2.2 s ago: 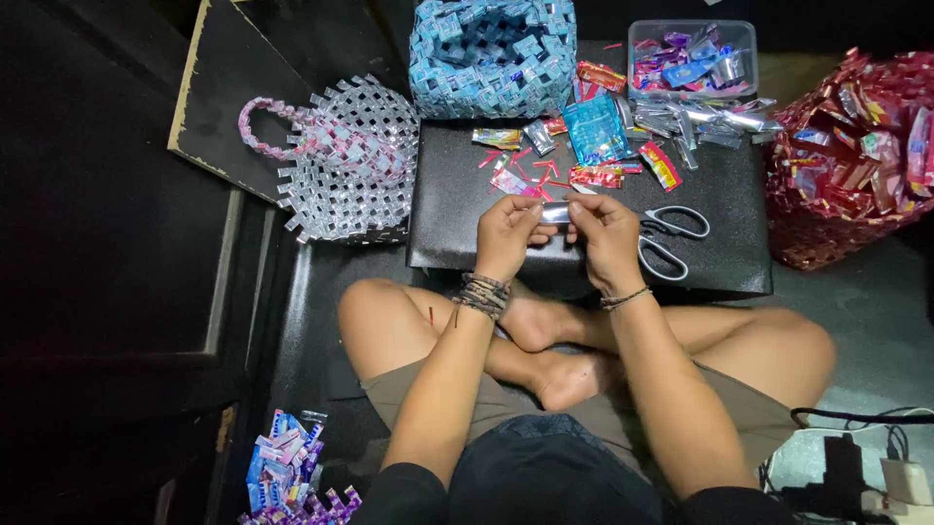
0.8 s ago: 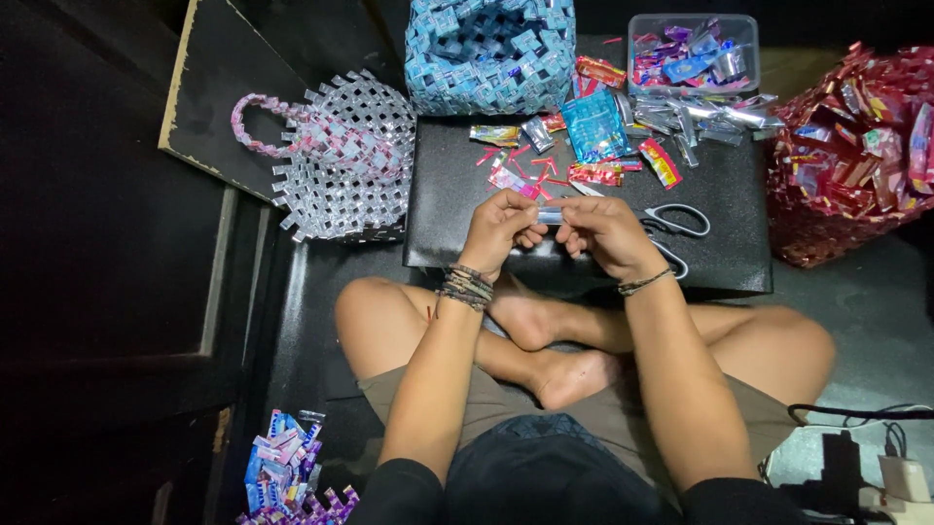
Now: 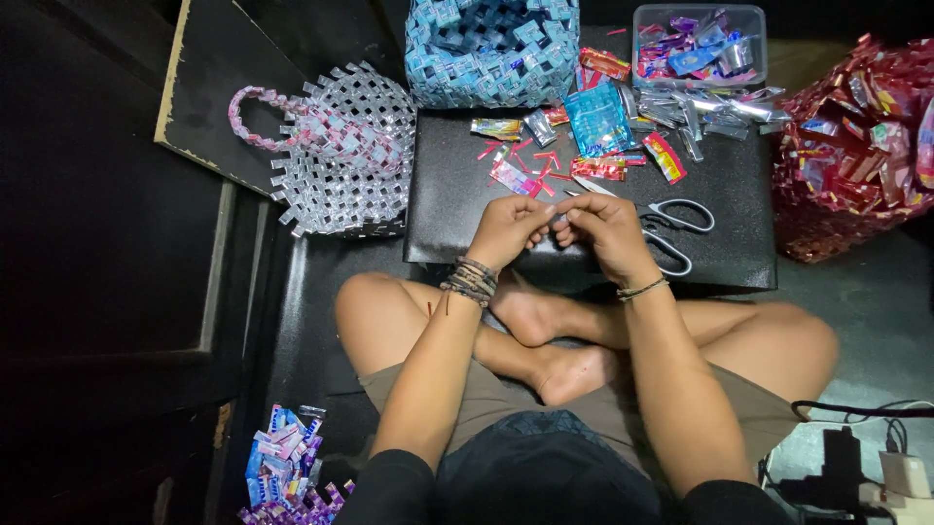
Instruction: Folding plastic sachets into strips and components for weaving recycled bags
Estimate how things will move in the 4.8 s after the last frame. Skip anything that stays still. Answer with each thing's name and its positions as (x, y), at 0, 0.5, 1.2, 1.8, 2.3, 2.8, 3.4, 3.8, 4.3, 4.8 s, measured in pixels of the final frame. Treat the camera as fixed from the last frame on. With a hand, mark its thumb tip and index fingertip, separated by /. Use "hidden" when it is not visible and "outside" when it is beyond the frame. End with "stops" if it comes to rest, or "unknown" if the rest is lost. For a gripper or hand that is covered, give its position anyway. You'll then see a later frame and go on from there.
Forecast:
small silver foil sachet: (558, 217) (553, 211) (544, 209) (552, 208) (557, 204) (555, 196) (548, 198) (558, 196) stops
left hand: (548, 210)/(548, 213) (541, 208)/(544, 210) (527, 196)/(539, 205) (538, 204)/(539, 205) (537, 203)/(538, 201) (536, 197)/(539, 197) (530, 197)/(535, 196) (548, 192)/(547, 191) (546, 195)/(547, 197) (541, 196)/(547, 192)
right hand: (573, 213)/(562, 206) (576, 201)/(559, 195) (563, 200)/(564, 213) (567, 196)/(564, 209) (585, 184)/(569, 203) (548, 187)/(550, 198) (570, 183)/(560, 196) (570, 188)/(558, 197) (557, 187)/(549, 195) (551, 189)/(548, 194)

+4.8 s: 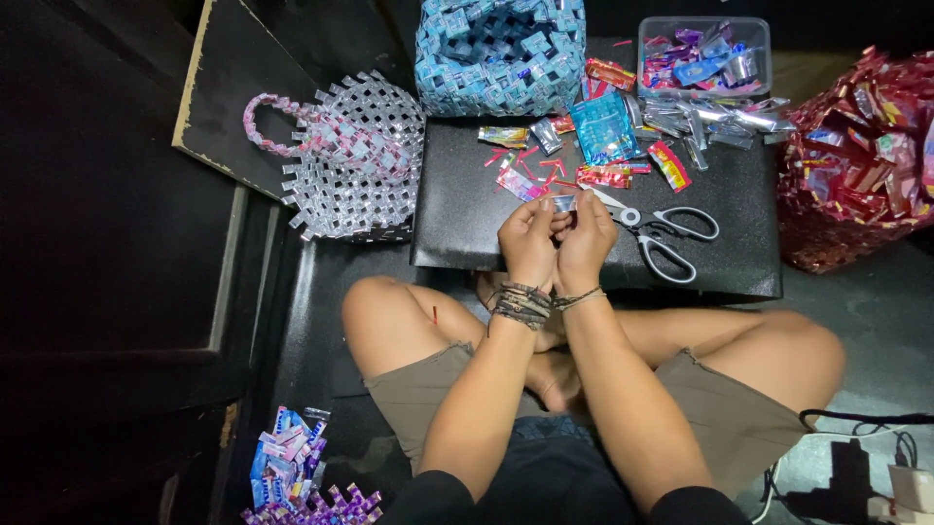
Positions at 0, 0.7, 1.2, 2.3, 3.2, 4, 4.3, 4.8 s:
small silver foil sachet: (562, 204) (554, 206) (556, 204) (557, 202) (541, 208) (544, 220) (548, 226) (552, 229)
left hand: (547, 200)/(553, 196) (543, 206)/(547, 203) (543, 206)/(546, 202) (534, 209)/(536, 202) (519, 209)/(522, 202) (534, 222)/(528, 204) (535, 224)/(531, 204) (543, 234)/(543, 205)
right hand: (557, 193)/(554, 198) (570, 194)/(559, 204) (584, 194)/(564, 193) (547, 198)/(547, 205) (574, 196)/(555, 184) (558, 224)/(558, 219) (565, 223)/(564, 222) (566, 228)/(565, 230)

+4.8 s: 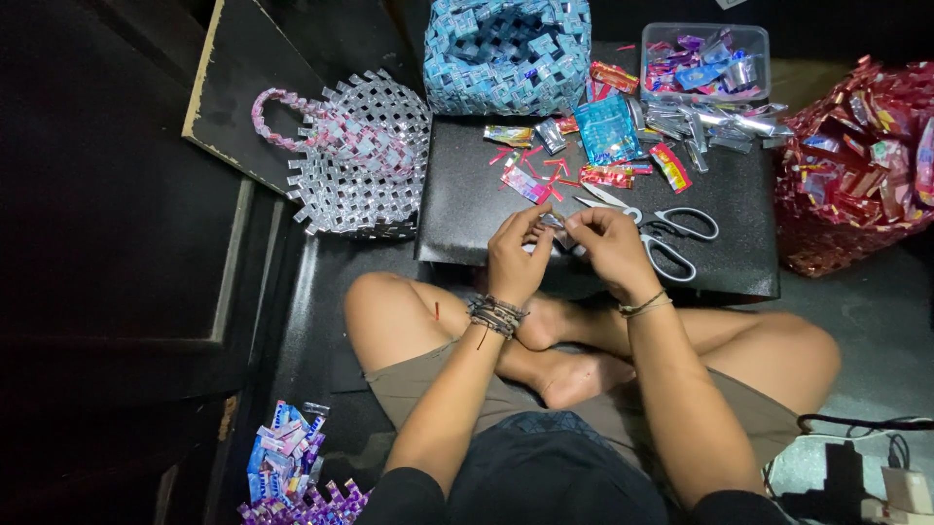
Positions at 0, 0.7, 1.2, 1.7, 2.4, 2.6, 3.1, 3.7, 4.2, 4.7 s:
small silver foil sachet: (556, 226) (558, 237) (581, 250) (568, 237) (590, 248) (596, 250) (606, 262) (610, 290) (607, 301) (602, 266)
left hand: (548, 230)/(548, 202) (548, 235)/(554, 218) (573, 240)/(573, 231) (542, 227)/(552, 217) (564, 236)/(564, 234) (570, 237)/(577, 233) (585, 251)/(598, 246) (601, 292)/(596, 284) (572, 311)/(579, 294) (586, 262)/(573, 261)
right hand: (570, 225)/(569, 228) (562, 243)/(564, 250) (565, 278)/(588, 260) (570, 243)/(583, 221) (606, 244)/(624, 236) (610, 244)/(624, 235) (622, 256)/(627, 251) (619, 299)/(633, 289) (641, 325)/(646, 313) (621, 263)/(630, 273)

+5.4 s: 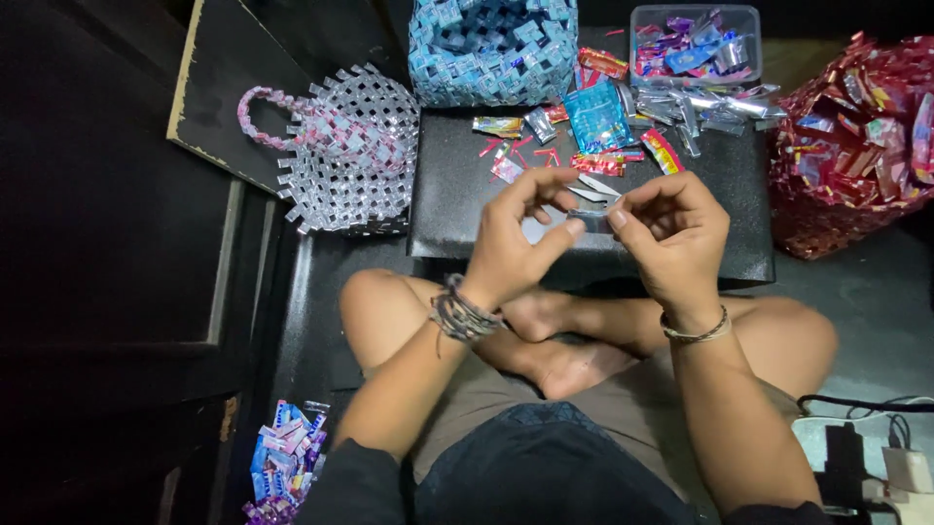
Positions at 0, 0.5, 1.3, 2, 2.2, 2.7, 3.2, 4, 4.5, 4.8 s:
small silver foil sachet: (591, 217) (576, 211) (567, 215) (553, 221) (565, 219) (557, 224) (551, 227) (562, 231) (561, 239) (565, 231)
left hand: (582, 227)/(578, 185) (574, 210)/(572, 216) (548, 206)/(556, 209) (527, 208)/(558, 207) (558, 211)/(564, 218) (547, 208)/(555, 215) (534, 210)/(543, 215) (558, 226)/(557, 225) (548, 232)/(547, 235) (545, 226)/(546, 223)
right hand: (615, 213)/(634, 202) (581, 209)/(582, 204) (586, 201)/(579, 219) (577, 204)/(574, 220) (574, 206)/(572, 221) (580, 204)/(572, 226) (556, 224)/(560, 222) (564, 228)/(564, 227) (573, 233)/(575, 238) (596, 226)/(588, 223)

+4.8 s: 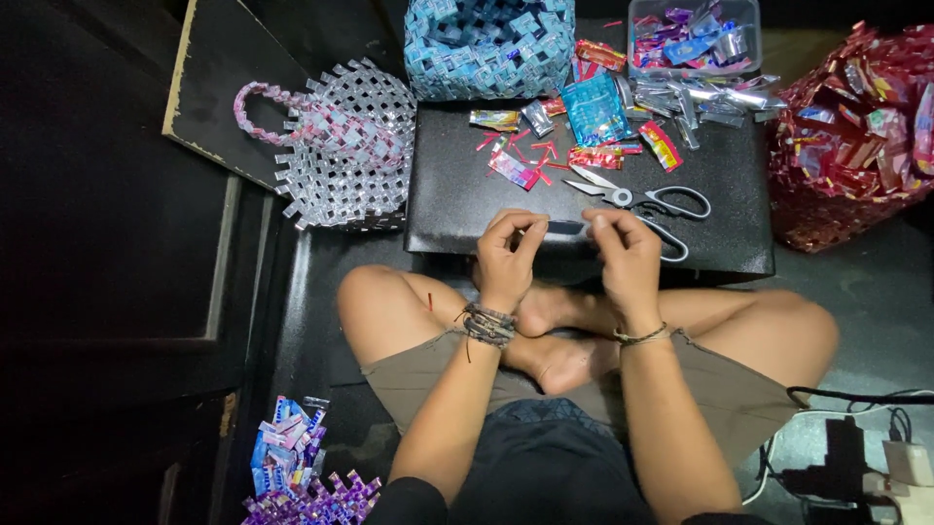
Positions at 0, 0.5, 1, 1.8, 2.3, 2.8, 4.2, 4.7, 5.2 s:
small silver foil sachet: (565, 227) (572, 217) (565, 230) (569, 243) (577, 239) (582, 239) (584, 254) (590, 241) (598, 236)
left hand: (545, 222)/(546, 219) (568, 237)/(552, 206) (558, 225)/(561, 237) (548, 243)/(548, 238) (554, 243)/(554, 232) (573, 240)/(564, 232) (554, 253)/(563, 243) (573, 229)/(574, 218) (571, 240)/(577, 212)
right hand: (596, 223)/(588, 219) (586, 217)/(602, 196) (581, 231)/(592, 210) (590, 241)/(594, 241) (586, 240)/(583, 235) (580, 244)/(584, 241) (617, 254)/(610, 246) (622, 242)/(616, 240) (630, 230)/(618, 216)

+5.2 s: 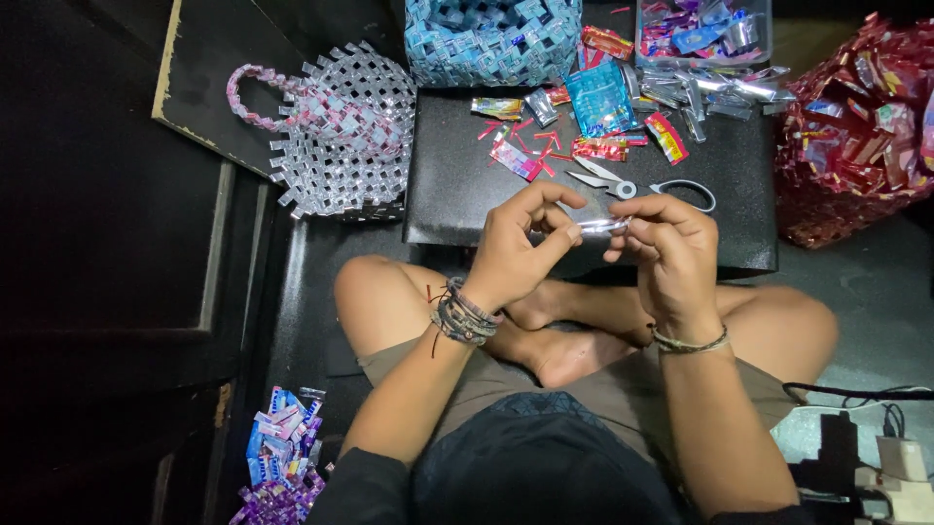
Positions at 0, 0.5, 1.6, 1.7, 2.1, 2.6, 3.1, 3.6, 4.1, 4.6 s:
small silver foil sachet: (600, 227) (587, 226) (600, 211) (603, 212) (597, 215) (595, 211) (600, 207) (591, 211) (580, 207) (567, 206)
left hand: (573, 231)/(579, 203) (562, 237)/(570, 212) (620, 212)/(607, 220) (610, 212)/(602, 224) (592, 209)/(599, 229) (572, 206)/(598, 222) (598, 200)/(603, 215) (570, 201)/(589, 216) (551, 196)/(570, 206) (544, 199)/(559, 204)
right hand: (633, 221)/(620, 207) (596, 219)/(594, 223) (633, 207)/(614, 207) (631, 208)/(612, 208) (633, 213)/(613, 210) (634, 208)/(614, 203) (631, 205)/(607, 217) (625, 207)/(607, 203) (619, 205)/(594, 200) (622, 188)/(588, 190)

